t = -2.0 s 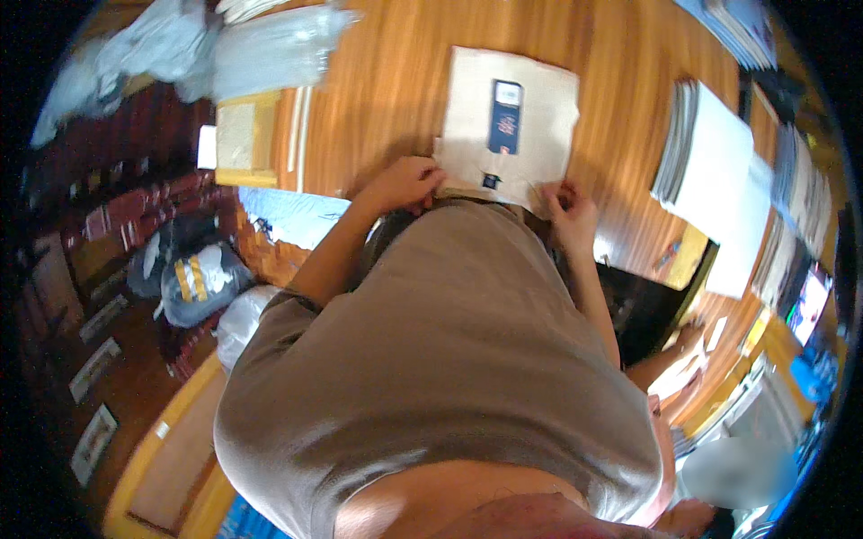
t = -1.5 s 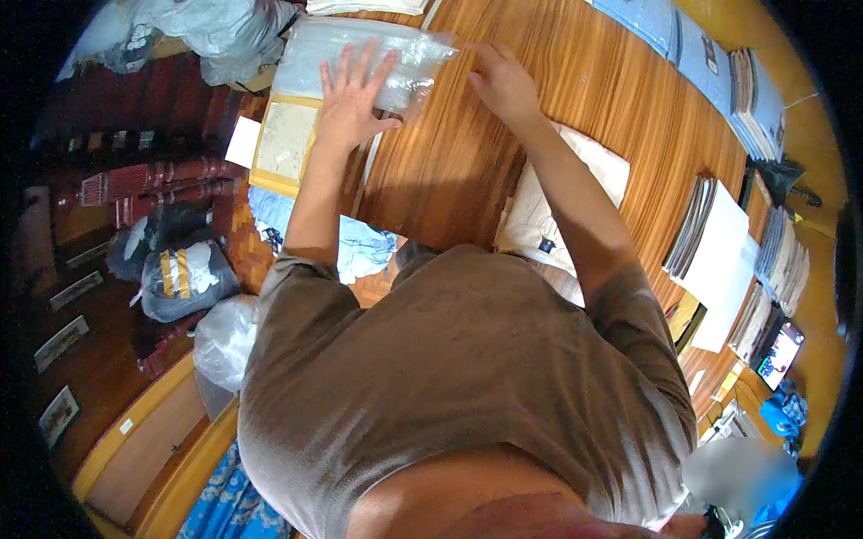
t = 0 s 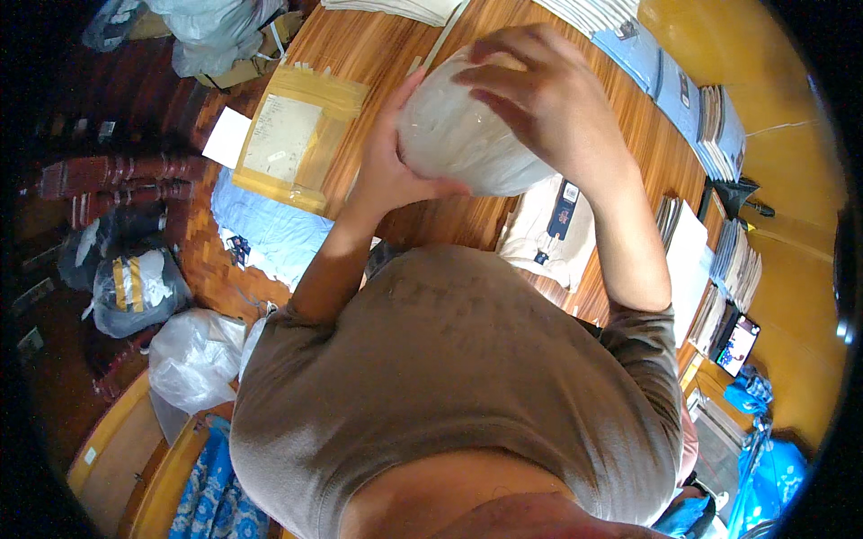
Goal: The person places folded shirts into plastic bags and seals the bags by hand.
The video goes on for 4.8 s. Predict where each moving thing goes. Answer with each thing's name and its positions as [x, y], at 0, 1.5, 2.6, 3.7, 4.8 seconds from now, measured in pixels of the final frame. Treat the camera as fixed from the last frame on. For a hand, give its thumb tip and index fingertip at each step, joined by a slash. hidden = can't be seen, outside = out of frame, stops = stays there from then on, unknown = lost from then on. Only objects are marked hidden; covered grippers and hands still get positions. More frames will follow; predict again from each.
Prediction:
pack of clear plastic bags: [472, 128] [487, 153] [414, 99] stops
clear plastic bag: hidden [697, 114] [628, 102] [597, 122] [572, 125]
left hand: [469, 194]/[419, 73] [491, 163]/[466, 57] [567, 167]/[558, 134] [562, 124]/[558, 124] [528, 137]/[521, 133]

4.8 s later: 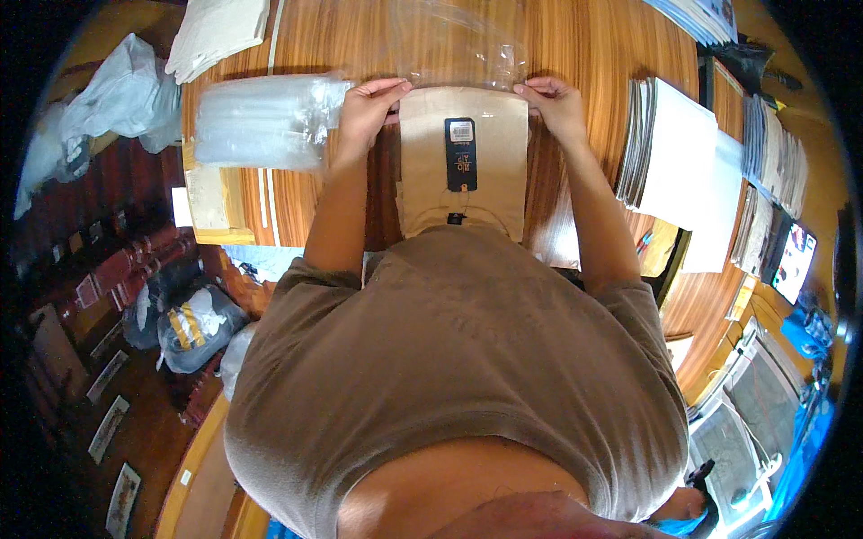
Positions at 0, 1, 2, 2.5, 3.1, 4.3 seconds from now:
folded cream shirt with navy tag: [462, 162] [468, 165] [467, 166] [474, 162] [474, 163] [458, 130]
clear plastic bag: [461, 43] [467, 81] [470, 130] [475, 140] [475, 142] [465, 136]
left hand: [407, 84]/[405, 82] [418, 142]/[413, 132] [415, 210]/[403, 193] [418, 198]/[413, 186] [401, 190]/[397, 181] [522, 270]/[538, 256]
right hand: [518, 84]/[521, 83] [520, 150]/[525, 141] [521, 217]/[528, 206] [516, 212]/[541, 174] [518, 206]/[529, 177] [499, 154]/[488, 176]

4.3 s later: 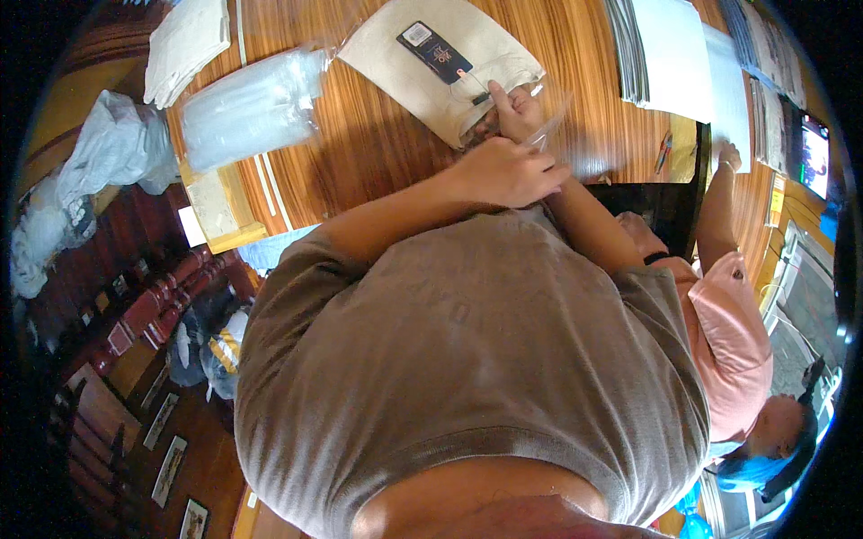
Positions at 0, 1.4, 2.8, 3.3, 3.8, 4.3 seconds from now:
folded cream shirt with navy tag: [442, 65] [550, 122] [500, 21] [517, 29] [516, 42] [518, 47]
clear plastic bag: [452, 70] [577, 129] [505, 41] [519, 43] [517, 56] [520, 61]
left hand: [548, 191]/[561, 172] [494, 64]/[512, 41] [559, 94]/[599, 84] [544, 120]/[570, 121] [533, 112]/[572, 115] [541, 114]/[578, 123]
right hand: [492, 82]/[488, 108] [581, 156]/[610, 118] [576, 134]/[576, 128] [570, 166]/[567, 157] [537, 142]/[540, 132] [514, 146]/[527, 127]

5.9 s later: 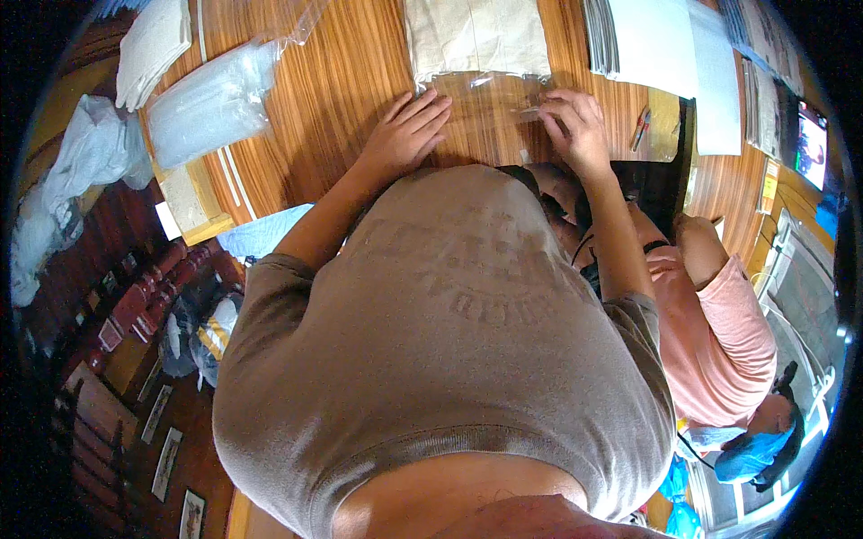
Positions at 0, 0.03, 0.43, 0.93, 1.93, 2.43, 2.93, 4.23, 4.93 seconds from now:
folded cream shirt with navy tag: [476, 35] [476, 35] [473, 6] [467, 3] [459, 7] outside [471, 22] [439, 46] [451, 47]
clear plastic bag: [476, 51] [475, 51] [474, 11] [469, 3] [461, 7] outside [473, 18] [436, 38] [446, 46]
left hand: [444, 137]/[447, 108] [442, 134]/[445, 110] [416, 13]/[427, 21] [420, 16]/[422, 19] [410, 25]/[402, 21] [470, 37]/outside [444, 55]/[457, 20] [435, 49]/[436, 13] [424, 101]/[378, 47]
right hand: [548, 111]/[548, 104] [549, 109]/[548, 103] [548, 19]/[546, 24] [549, 11]/[545, 16] [533, 6]/[529, 21] [530, 7]/[537, 20] [510, 22]/outside [436, 46]/[452, 1] [510, 59]/[519, 59]

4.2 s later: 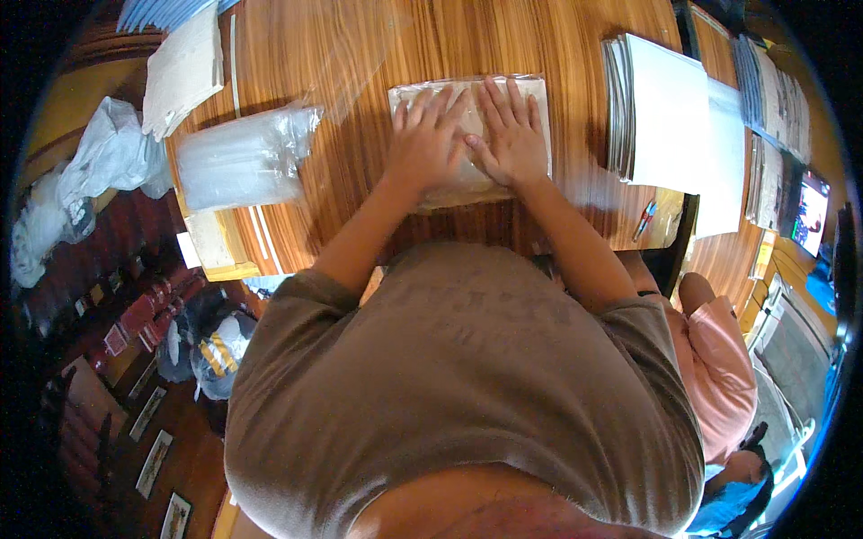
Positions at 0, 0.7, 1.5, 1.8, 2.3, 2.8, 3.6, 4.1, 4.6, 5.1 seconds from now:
folded cream shirt with navy tag: [469, 140] [485, 139] [464, 156] [450, 137] [460, 154] [477, 195] [323, 0] outside stops
pack of clear plastic bags: [244, 158] [244, 158] [244, 158] [244, 158] [244, 158] [244, 158] [244, 158] [244, 166] [224, 183] [224, 183]
clear plastic bag: [469, 140] [485, 139] [464, 156] [450, 137] [460, 154] [477, 195] [323, 0] outside stops
clear plastic bag: [324, 51] [324, 51] [324, 51] [324, 51] [324, 51] [317, 66] [468, 74] [418, 69] [432, 77] [447, 85]
left hand: [464, 137]/[468, 98] [450, 193]/[411, 135] [405, 154]/[391, 152] [462, 143]/[462, 107] [424, 169]/[391, 153] [438, 205]/[424, 188] [351, 28]/[337, 3] [288, 147]/[271, 105] [198, 109]/[180, 109] [224, 66]/[231, 44]
right hand: [465, 135]/[485, 86] [533, 153]/[540, 148] [491, 161]/[512, 127] [477, 141]/[493, 103] [495, 158]/[503, 119] [389, 93]/[382, 59] [506, 132]/[516, 104] [441, 92]/[446, 68] [221, 32]/[234, 26] [210, 44]/[219, 27]

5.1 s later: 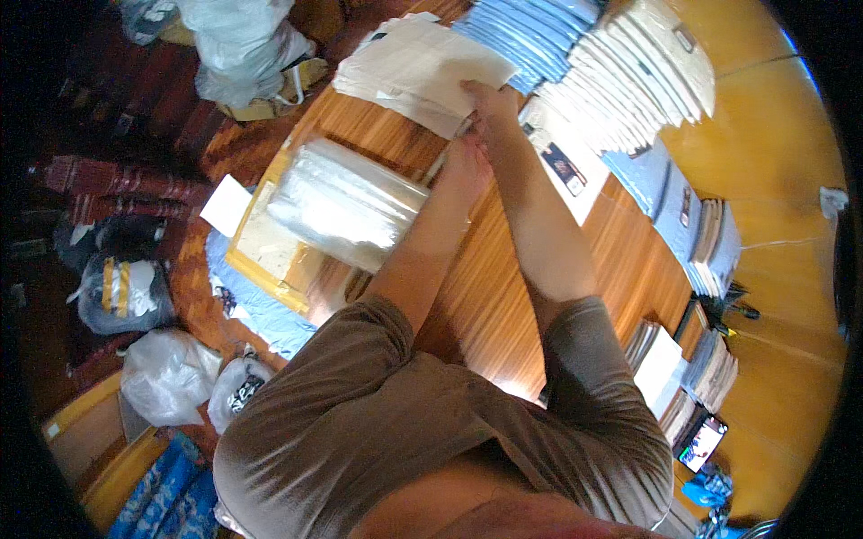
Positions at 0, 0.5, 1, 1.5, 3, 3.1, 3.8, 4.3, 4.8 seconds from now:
clear plastic bag: [592, 322] [594, 331] [594, 331] [594, 331] [594, 331] [594, 331] [581, 284] [637, 306] [610, 307]
folded cream shirt with navy tag: [431, 70] [525, 205] [514, 353] [514, 354] [518, 357] stops
left hand: [464, 123]/[486, 116] [470, 167]/[505, 160] [440, 307]/[465, 303] [513, 337]/[516, 309] [470, 374]/[460, 339] [469, 377]/[455, 344] [517, 364]/[530, 338] [604, 277]/[599, 272] [573, 256]/[567, 257]
right hand: [462, 82]/[474, 77] [561, 250]/[572, 237] [543, 363]/[550, 346] [542, 359]/[548, 336] [563, 335]/[580, 326] [564, 335]/[581, 328] [594, 289]/[605, 293] [653, 294]/[650, 290] [614, 303]/[611, 297]

